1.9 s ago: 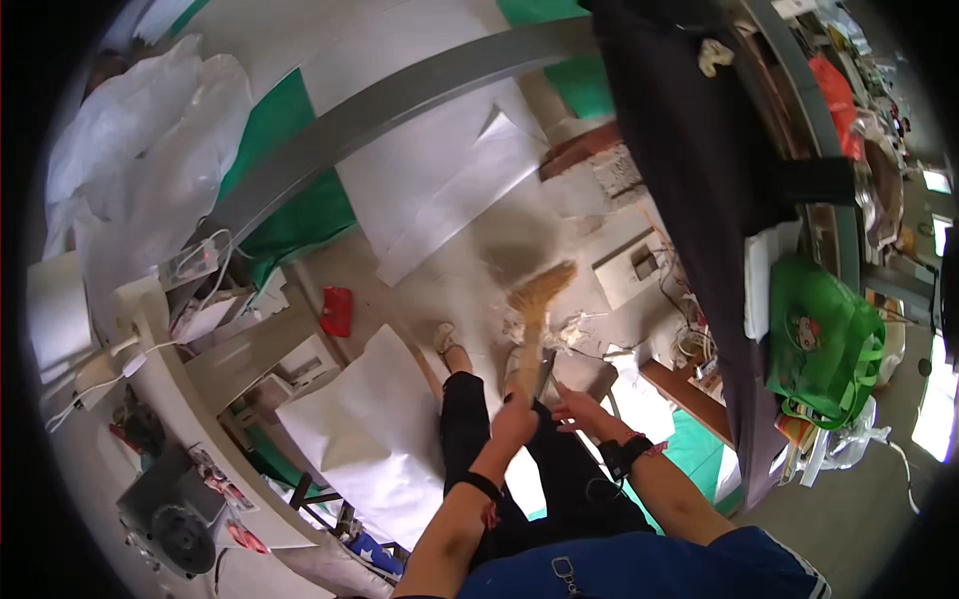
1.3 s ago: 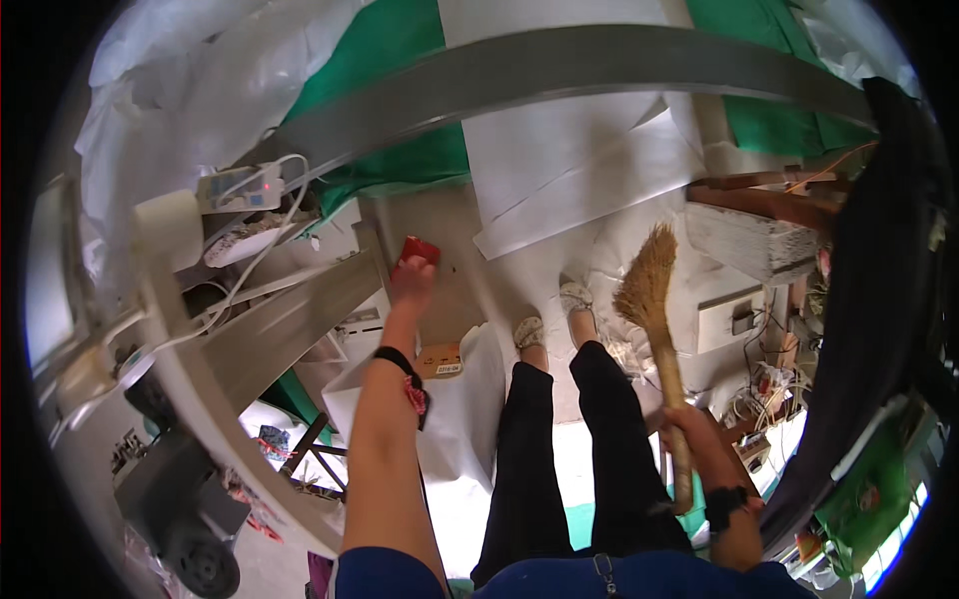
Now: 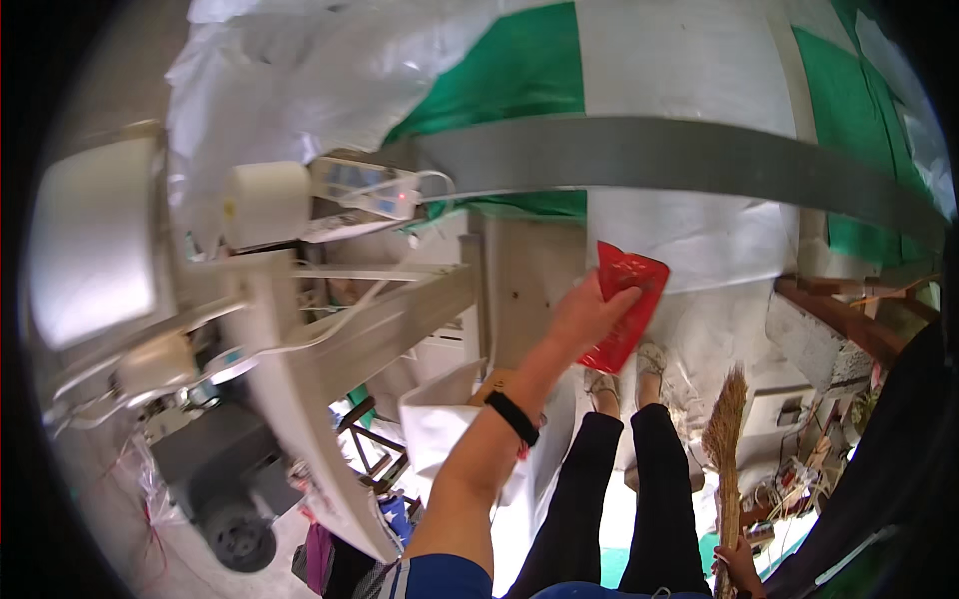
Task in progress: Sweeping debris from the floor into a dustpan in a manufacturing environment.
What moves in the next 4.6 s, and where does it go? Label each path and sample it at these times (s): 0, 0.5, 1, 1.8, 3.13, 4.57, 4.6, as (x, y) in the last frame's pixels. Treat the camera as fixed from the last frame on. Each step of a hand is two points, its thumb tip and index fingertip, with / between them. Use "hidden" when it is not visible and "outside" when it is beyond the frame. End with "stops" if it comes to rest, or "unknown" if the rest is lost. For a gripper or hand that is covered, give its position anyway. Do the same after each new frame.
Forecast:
straw hand broom: (727, 464) (748, 465) (731, 450) (527, 346) (720, 442) (746, 453) (739, 457)
red plastic packet: (625, 307) (285, 445) (256, 379) stops
metal dustpan with loop handle: outside outside outside outside (721, 580) (713, 560) (713, 560)
left hand: (625, 299)/(608, 280) (262, 434)/(264, 424) (295, 440)/(268, 429) (547, 373)/(556, 381) (674, 488)/(666, 474) (685, 494)/(688, 476) (680, 496)/(684, 478)
right hand: (719, 550)/(725, 545) (740, 538)/(742, 536) (735, 532)/(742, 523) (714, 553)/(711, 544) (662, 561)/(669, 565) (669, 537)/(668, 540) (669, 537)/(669, 539)

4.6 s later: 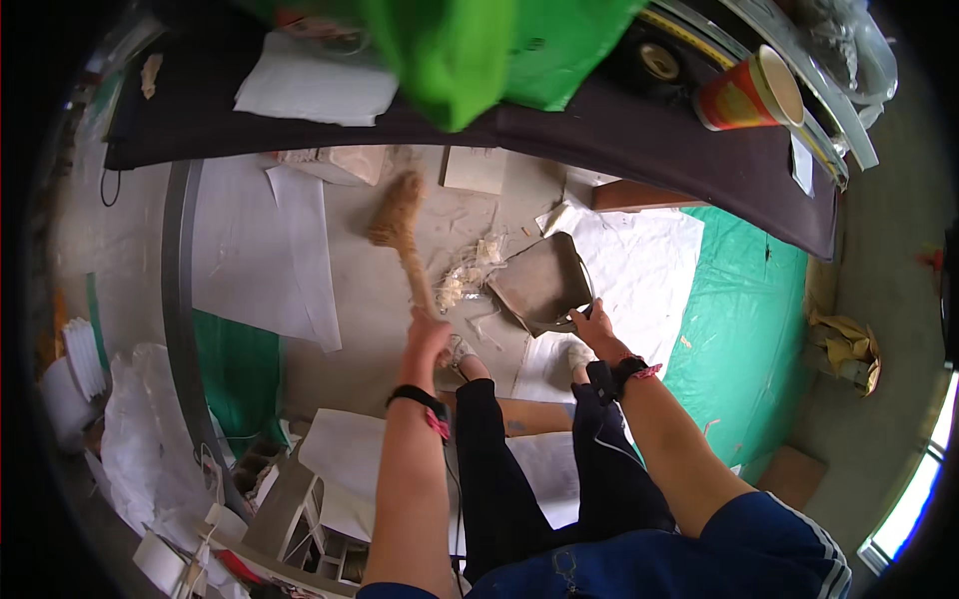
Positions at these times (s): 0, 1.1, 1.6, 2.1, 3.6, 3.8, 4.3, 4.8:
straw hand broom: (408, 252) (575, 284) (607, 220) (568, 303) (553, 246) (559, 284) (476, 163) (466, 128)
metal dustpan with loop handle: (541, 282) (686, 352) (669, 377) (654, 376) (648, 376) stops
left hand: (442, 328)/(426, 320) (559, 352)/(555, 359) (588, 250)/(579, 258) (537, 364)/(550, 383) (514, 294)/(530, 310) (531, 359)/(536, 374) (451, 212)/(441, 207) (424, 185)/(419, 173)
right hand: (569, 313)/(592, 304) (705, 403)/(719, 391) (695, 414)/(700, 416) (680, 427)/(688, 429) (677, 427)/(687, 433) (679, 426)/(689, 431) stops

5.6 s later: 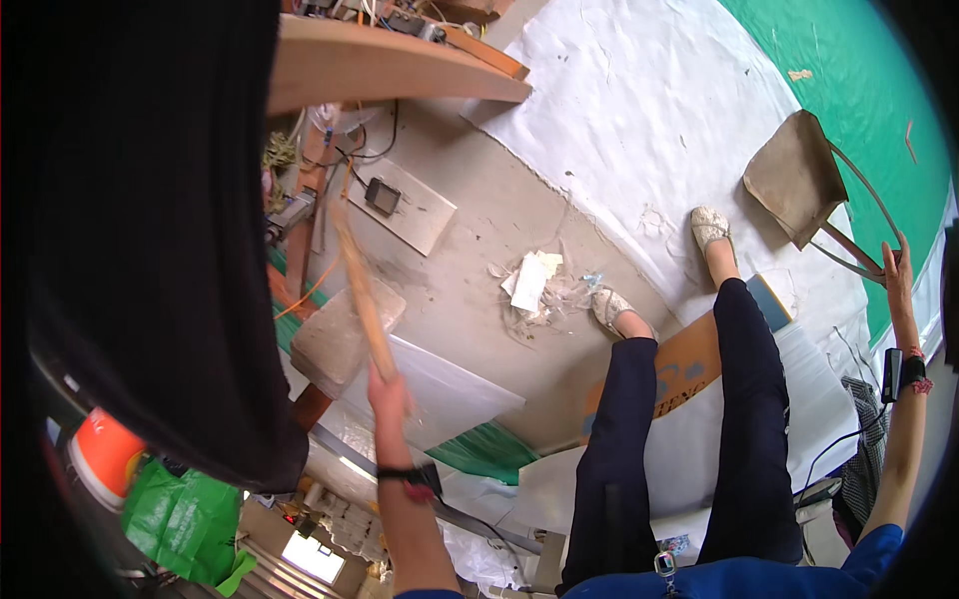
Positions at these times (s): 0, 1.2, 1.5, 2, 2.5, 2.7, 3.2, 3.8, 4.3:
straw hand broom: (358, 285) (357, 310) (356, 264) (433, 364) (489, 354) (458, 306) (519, 231) (762, 56) (684, 109)
metal dustpan with loop handle: (796, 180) (797, 178) (796, 177) (799, 180) (802, 179) (806, 177) (823, 173) (845, 167) (850, 159)
left hand: (401, 378)/(381, 357) (370, 429)/(350, 398) (392, 346)/(382, 332) (494, 474)/(461, 453) (534, 479)/(506, 452) (507, 451)/(468, 419) (564, 386)/(530, 338) (778, 280)/(768, 274) (710, 236)/(706, 246)

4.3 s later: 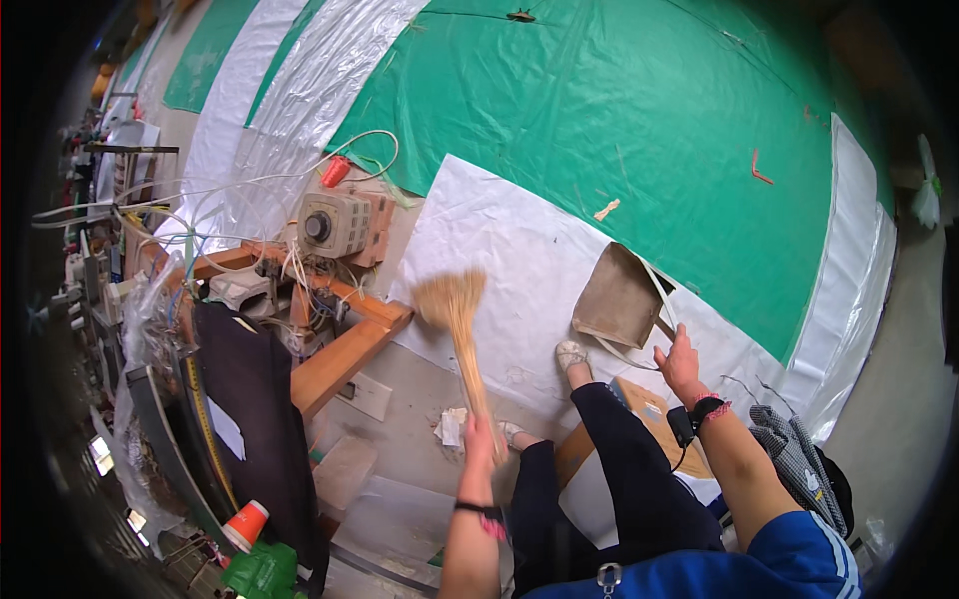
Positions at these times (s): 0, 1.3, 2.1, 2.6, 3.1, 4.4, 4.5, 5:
straw hand broom: (463, 347) (426, 289) (464, 158) (397, 26) outside outside outside outside
metal dustpan with loop handle: (620, 295) (700, 285) (723, 252) (727, 211) (691, 154) (672, 136) (674, 129) (694, 98)
small dark brown scrap: (520, 15) (520, 15) (520, 15) (520, 15) (520, 15) outside outside hidden
left hand: (483, 413)/(489, 414) (446, 352)/(450, 354) (515, 307)/(497, 298) (401, 80)/(397, 78) (417, 29)/(417, 30) outside outside outside
right hand: (660, 351)/(683, 325) (769, 321)/(790, 313) (783, 294)/(790, 295) (780, 286)/(775, 296) (772, 246)/(763, 253) (727, 190)/(719, 203) (726, 172)/(715, 186) (786, 127)/(777, 134)

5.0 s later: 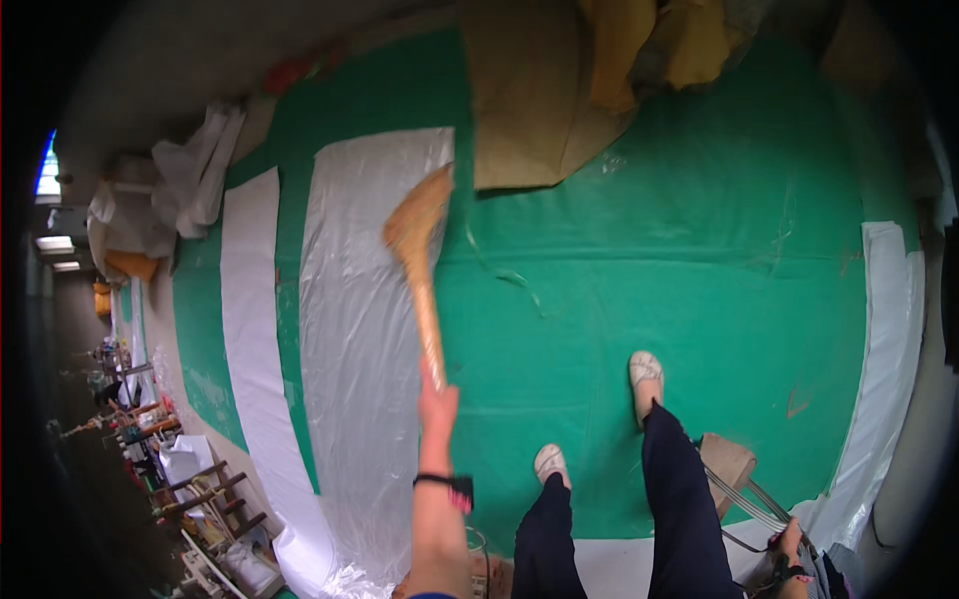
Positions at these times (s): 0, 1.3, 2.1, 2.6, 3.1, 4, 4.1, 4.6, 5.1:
straw hand broom: (421, 285) (627, 224) (678, 423) (585, 463) (688, 526) (784, 492) (780, 494) (797, 351) (844, 293)
metal dustpan with loop handle: (725, 472) (774, 417) (771, 493) (730, 547) (706, 561) (691, 576) (691, 575) (728, 578) (756, 536)
small dark brown scrap: hidden (641, 76) (745, 490) hidden hidden hidden hidden (714, 563) (738, 527)
left hand: (451, 388)/(422, 357) (502, 471)/(516, 411) (524, 536)/(549, 477) (539, 493)/(533, 500) (657, 550)/(651, 555) (754, 509)/(743, 517) (766, 490)/(756, 502) (757, 389)/(750, 395) (841, 292)/(837, 297)
right hand: (795, 515)/(783, 527) (806, 479)/(800, 482) (756, 548)/(746, 548) (717, 583)/(710, 582) outside/(684, 598) outside outside outside (740, 568)/(735, 567)

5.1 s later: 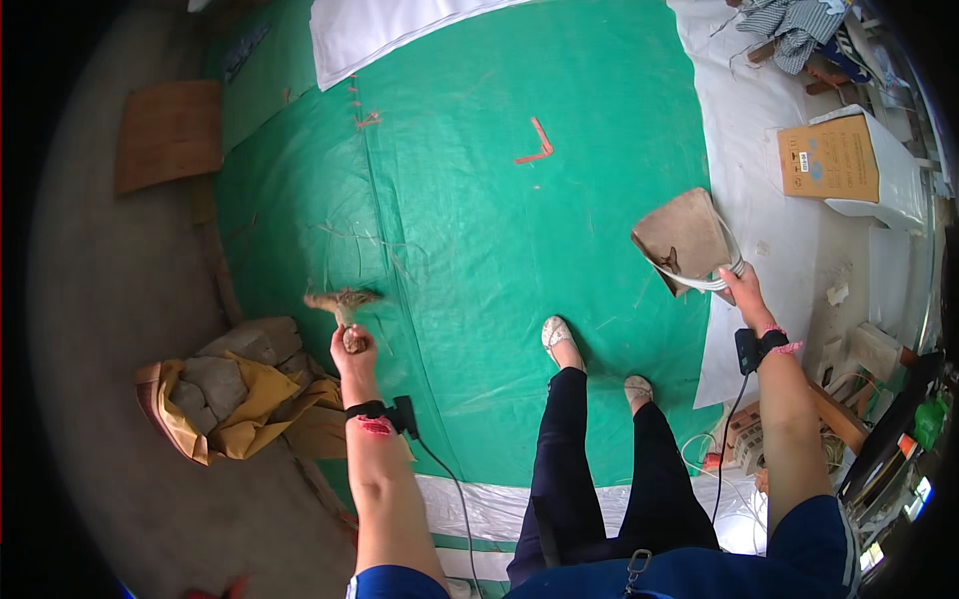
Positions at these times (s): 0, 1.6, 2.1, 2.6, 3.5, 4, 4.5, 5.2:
straw hand broom: (345, 313) (655, 295) (634, 389) (804, 310) (803, 180) (794, 125) (786, 188) (845, 227)
metal dustpan with loop handle: (682, 241) (704, 243) (754, 275) (794, 314) (790, 300) (787, 298) (790, 300) (796, 298)
small dark brown scrap: (670, 259) hidden (792, 316) (813, 318) hidden hidden hidden hidden
red L-shaped scrap: (539, 145) (659, 266) (706, 292) (762, 305) hidden hidden hidden hidden
left hand: (345, 324)/(351, 327) (614, 421)/(596, 385) (643, 449)/(639, 454) (795, 362)/(789, 369) (796, 232)/(788, 227) (780, 154)/(773, 127) (783, 246)/(767, 223) (840, 293)/(829, 288)
right hand: (724, 271)/(726, 267) (749, 274)/(760, 271) (807, 323)/(816, 304) (835, 363)/(836, 356) (831, 331)/(828, 334) (826, 334)/(823, 339) (824, 335)/(819, 343) (833, 297)/(826, 304)

